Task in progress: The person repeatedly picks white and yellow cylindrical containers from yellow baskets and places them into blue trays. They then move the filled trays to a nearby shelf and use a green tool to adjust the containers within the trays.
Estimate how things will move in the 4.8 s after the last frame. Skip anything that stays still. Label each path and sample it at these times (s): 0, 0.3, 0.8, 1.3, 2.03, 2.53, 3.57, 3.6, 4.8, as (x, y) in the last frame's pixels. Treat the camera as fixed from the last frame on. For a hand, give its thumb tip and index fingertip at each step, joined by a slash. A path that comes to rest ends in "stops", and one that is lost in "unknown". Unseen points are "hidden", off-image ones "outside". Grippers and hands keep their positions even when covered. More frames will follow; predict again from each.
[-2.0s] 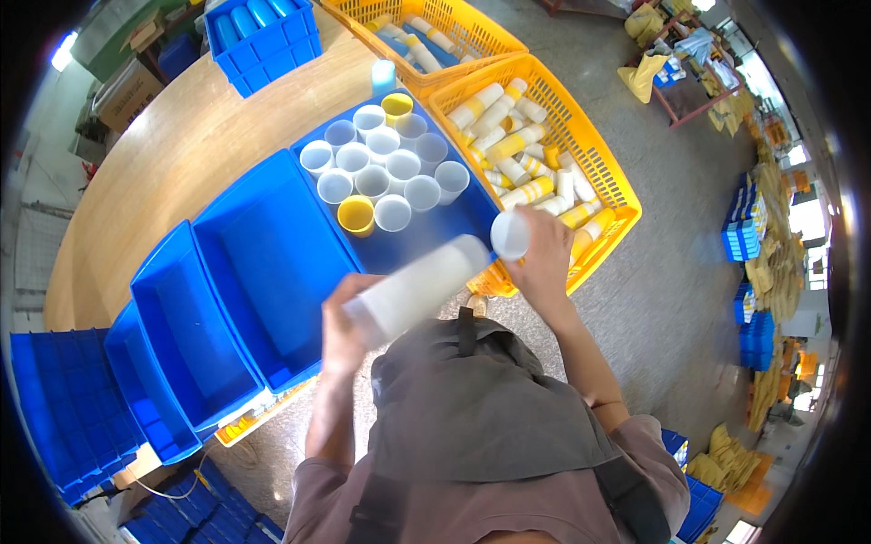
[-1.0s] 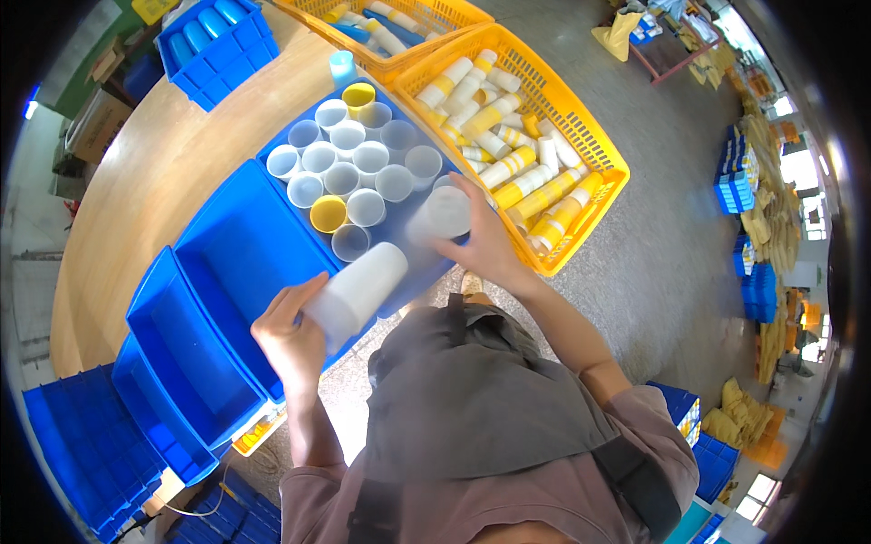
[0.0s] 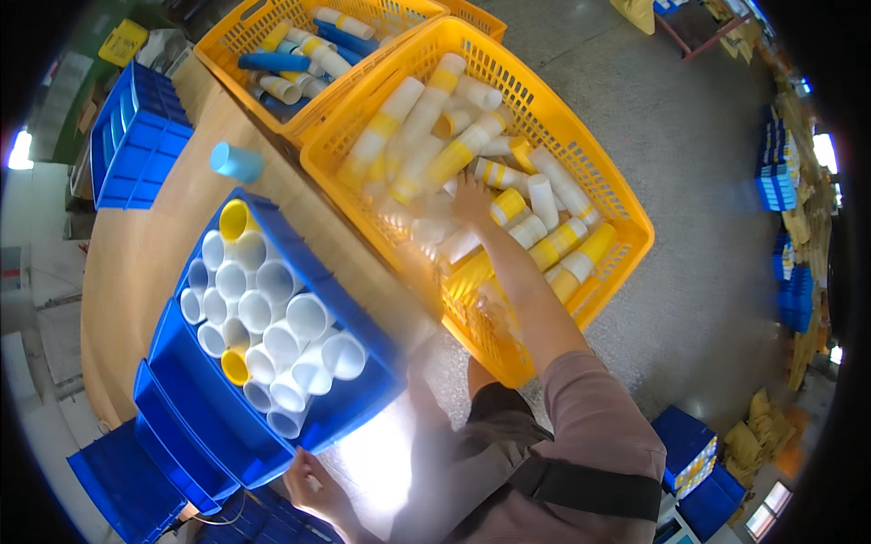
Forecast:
stack of white cups: hidden (450, 236) (474, 333) (328, 422) (307, 411) (319, 401) (311, 447) (311, 447) hidden
white plastic cup: hidden hidden hidden hidden (354, 350) (342, 379) (336, 434) (336, 434) hidden
stack of white and yellow cups: (463, 150) (463, 150) (463, 150) (463, 150) (463, 150) (463, 150) (477, 152) (478, 153) (192, 485)
left hand: (306, 455)/(298, 448) (402, 421)/(388, 406) (434, 386)/(438, 367) (305, 471)/(292, 467) (259, 457)/(258, 442) (275, 438)/(273, 430) (217, 398)/(224, 392) (220, 403)/(227, 397) (172, 447)/(191, 437)
right hand: (454, 200)/(462, 176) (439, 217)/(430, 216) (492, 400)/(514, 337) (391, 390)/(405, 340) (323, 408)/(333, 354) (340, 428)/(307, 408) (445, 181)/(461, 178) (444, 183)/(459, 180) (173, 391)/(172, 378)

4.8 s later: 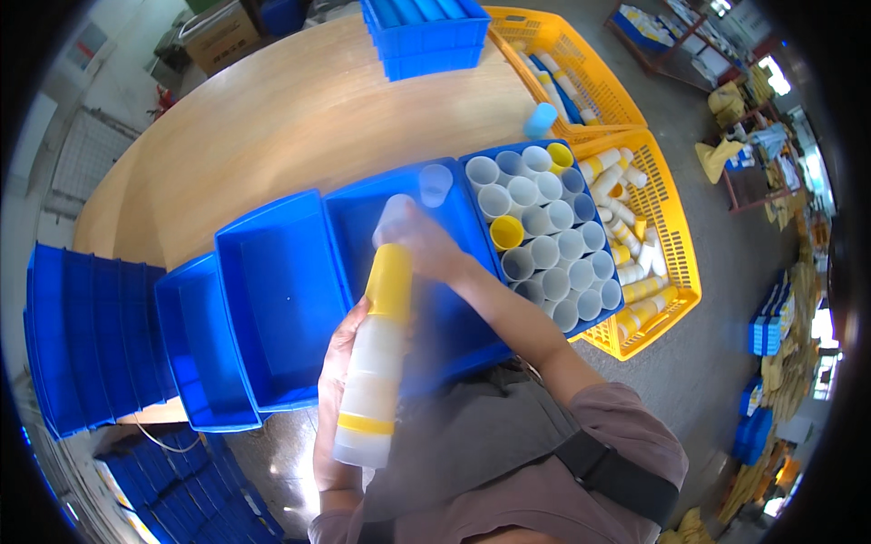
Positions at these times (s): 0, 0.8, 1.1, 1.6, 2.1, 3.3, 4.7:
stack of white and yellow cups: (374, 356) (372, 313) (411, 313) (395, 297) (376, 318) (392, 302) hidden
white plastic cup: (396, 222) (418, 192) (418, 192) (418, 192) (418, 192) (418, 192) hidden
white plastic cup: hidden (366, 241) (349, 218) (349, 218) (349, 218) (349, 218) hidden
white plastic cup: hidden hidden (436, 234) (450, 208) (450, 208) (450, 208) hidden
left hand: (354, 296)/(398, 294) (341, 293)/(387, 291) (379, 293)/(421, 301) (361, 282)/(411, 293) (330, 305)/(377, 307) (367, 297)/(408, 306) (524, 274)/(522, 272)
right hand: (399, 234)/(381, 226) (378, 241)/(358, 256) (437, 231)/(420, 233) (406, 247)/(386, 261) (377, 255)/(356, 277) (444, 260)/(426, 270) (616, 202)/(629, 185)

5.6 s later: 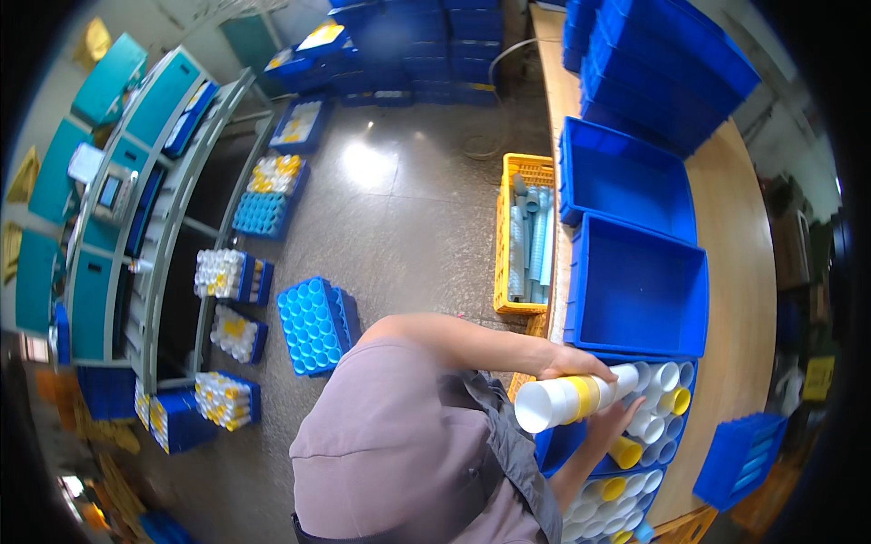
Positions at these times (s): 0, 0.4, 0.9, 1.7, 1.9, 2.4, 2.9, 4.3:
stack of white and yellow cups: (576, 396) (553, 424) (564, 411) (559, 442) (562, 443) (575, 395) (594, 386) (613, 408)
left hand: (610, 417)/(597, 437) (591, 416)/(573, 438) (591, 402)/(578, 419) (583, 436)/(575, 445) (584, 449)/(580, 445) (601, 371)/(590, 399) (582, 405)/(602, 391) (602, 410)/(603, 404)
right hand: (614, 387)/(606, 377) (581, 428)/(582, 414) (589, 411)/(582, 397) (583, 432)/(578, 420) (579, 434)/(575, 426) (579, 431)/(565, 409) (551, 463)/(554, 448) outside

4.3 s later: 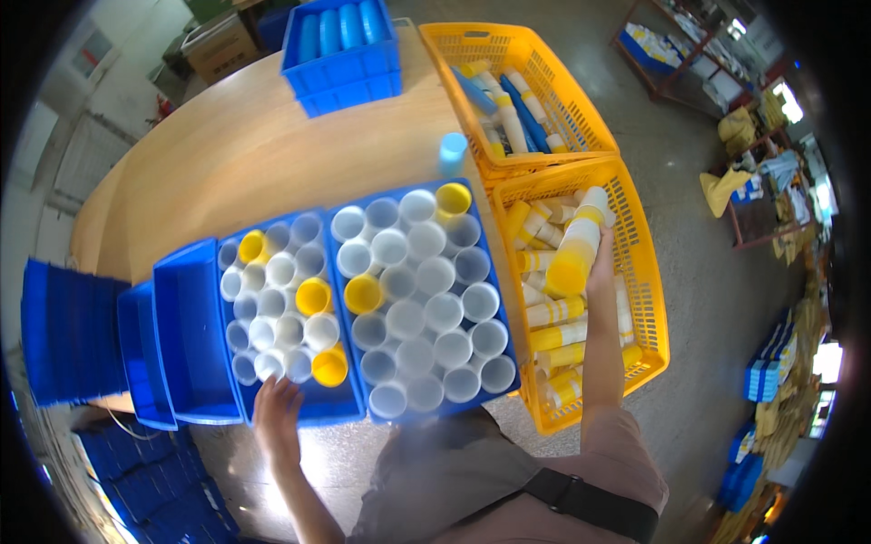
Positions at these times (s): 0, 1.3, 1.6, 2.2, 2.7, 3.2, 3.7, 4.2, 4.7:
stack of white and yellow cups: (577, 245) (265, 516) (251, 480) (185, 461) (199, 438) (219, 444) (194, 435) (182, 421) (176, 424)
white plastic cup: hidden (270, 432) (326, 407) stops
yellow plastic cup: hidden hidden hidden (282, 386) (302, 396) (302, 396) (302, 396) (302, 396) hidden
white plastic cup: hidden hidden hidden (258, 411) (289, 398) (273, 406) stops
left hand: (266, 392)/(274, 374) (251, 515)/(277, 488) (233, 473)/(263, 459) (172, 462)/(205, 442) (187, 434)/(217, 426) (209, 442)/(235, 426) (180, 433)/(212, 426) (167, 434)/(191, 407) (164, 426)/(187, 411)
right hand: (603, 224)/(582, 220) (290, 432)/(263, 414) (302, 427)/(274, 393) (279, 387)/(290, 362) (285, 406)/(283, 403) (256, 437)/(233, 419) (268, 422)/(255, 386) (194, 403)/(174, 396) (235, 303)/(238, 264)

